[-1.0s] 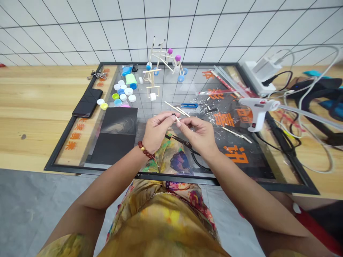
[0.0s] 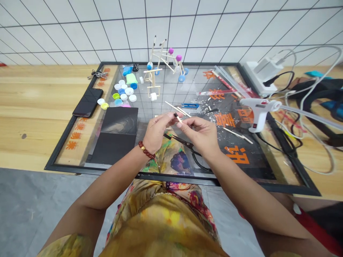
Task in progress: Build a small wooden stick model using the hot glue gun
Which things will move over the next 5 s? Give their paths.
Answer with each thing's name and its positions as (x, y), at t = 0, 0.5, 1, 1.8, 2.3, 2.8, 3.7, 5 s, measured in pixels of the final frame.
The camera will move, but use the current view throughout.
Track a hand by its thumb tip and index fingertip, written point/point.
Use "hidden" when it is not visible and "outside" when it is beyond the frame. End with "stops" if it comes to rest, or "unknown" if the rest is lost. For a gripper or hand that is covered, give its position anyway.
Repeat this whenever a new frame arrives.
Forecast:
white hot glue gun: (259, 109) (259, 109) (259, 109) (259, 108) hidden hidden (230, 114) (254, 109)
short wooden stick with black tip: (178, 119) (180, 118) (180, 118) (175, 104) (171, 109) (171, 107) (177, 115) (177, 112)
left hand: (174, 113)/(182, 116) (178, 116)/(184, 115) (182, 120)/(184, 117) (180, 105)/(178, 105) (171, 109)/(172, 104) (171, 108)/(164, 96) (177, 112)/(167, 102) (176, 109)/(168, 101)
right hand: (178, 124)/(180, 127) (178, 125)/(179, 126) (179, 125)/(180, 127) (247, 125)/(257, 127) unknown

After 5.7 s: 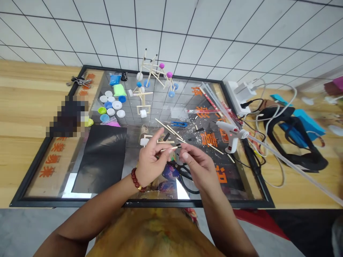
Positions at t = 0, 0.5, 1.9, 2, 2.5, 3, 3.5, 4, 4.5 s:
short wooden stick with black tip: (175, 147) (176, 149) (174, 148) (174, 148) (175, 148) (174, 151) (175, 151) (174, 152) (171, 153)
left hand: (172, 149)/(164, 128) (173, 153)/(162, 128) (175, 151)/(160, 128) (175, 151)/(160, 128) (175, 150)/(163, 129) (176, 152)/(178, 149) (175, 152)/(179, 155) (173, 153)/(178, 156) (173, 155)/(173, 157)
right hand: (185, 155)/(182, 147) (180, 150)/(178, 145) (176, 147)/(174, 145) (176, 148)/(174, 145) (180, 151)/(176, 145) (179, 154)/(180, 148) (179, 151)/(179, 148) (178, 152)/(179, 151) (176, 156)/(176, 152)

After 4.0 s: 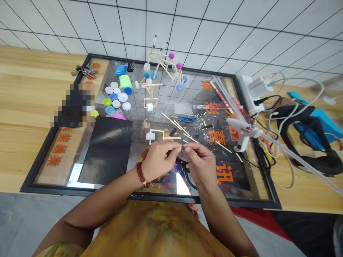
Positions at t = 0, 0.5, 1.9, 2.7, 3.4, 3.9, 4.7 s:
left hand: (180, 149)/(185, 152) (180, 151)/(180, 153) (177, 149)/(181, 151) (182, 148)/(188, 143) (182, 147)/(183, 158) (183, 152)/(177, 162) (184, 153)/(182, 162)
right hand: (185, 148)/(186, 146) (183, 151)/(183, 148) (183, 150)/(182, 145) (184, 148)/(183, 146) (186, 148)/(187, 138) (183, 154)/(184, 150) (184, 154)/(185, 151)

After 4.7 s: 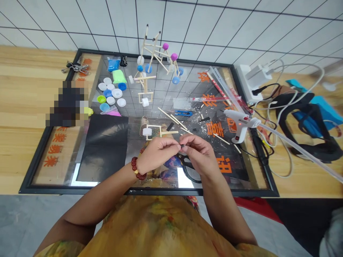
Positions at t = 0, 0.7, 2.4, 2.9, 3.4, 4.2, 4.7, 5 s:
white hot glue gun: (241, 121) (241, 121) hidden (229, 133) (213, 139) stops
short wooden stick with black tip: (181, 146) (179, 144) (173, 130) stops
left hand: (181, 147)/(179, 155) (179, 147)/(181, 154) (172, 133)/(175, 132) (168, 131)/(172, 129) (169, 133)/(174, 131) stops

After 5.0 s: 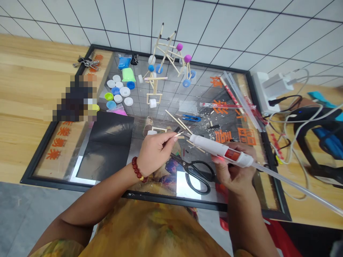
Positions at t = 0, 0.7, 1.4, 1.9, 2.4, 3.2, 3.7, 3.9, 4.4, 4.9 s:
white hot glue gun: (222, 152) (222, 151) (223, 150) (242, 137) (255, 128) (258, 130) stops
short wooden stick with black tip: (179, 134) (178, 134) (179, 134) (180, 135) (180, 136) (180, 134) (184, 144) stops
plain wooden stick: (195, 146) (195, 146) (195, 146) (195, 146) (195, 146) (195, 145) (198, 139) (194, 142) stops
left hand: (176, 139)/(181, 137) (176, 138)/(180, 135) (176, 138)/(180, 137) (178, 139)/(181, 138) (179, 140)/(182, 139) (175, 137)/(181, 135) (178, 143)/(184, 145) (177, 143)/(183, 144) (179, 143)/(184, 145) (179, 144)/(185, 147)

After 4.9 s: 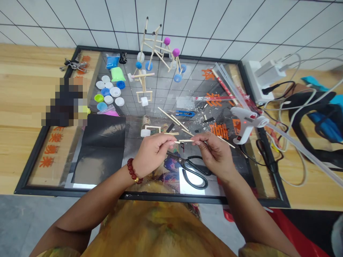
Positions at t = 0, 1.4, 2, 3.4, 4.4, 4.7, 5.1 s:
short wooden stick with black tip: (178, 142) (179, 142) (179, 143) (178, 142) (176, 137) (168, 130) (166, 133)
plain wooden stick: (188, 141) (189, 141) (190, 141) (191, 143) (198, 132) (200, 129) (199, 128)
left hand: (172, 141)/(178, 144) (173, 141)/(178, 144) (174, 142)/(178, 146) (174, 141)/(178, 144) (173, 134)/(173, 145) (167, 127)/(169, 138) (169, 130)/(169, 140)
right hand: (197, 142)/(192, 142) (199, 144)/(193, 143) (201, 144)/(195, 144) (205, 147)/(196, 150) (205, 137)/(203, 130) (207, 134)/(205, 128) (205, 134)/(203, 128)

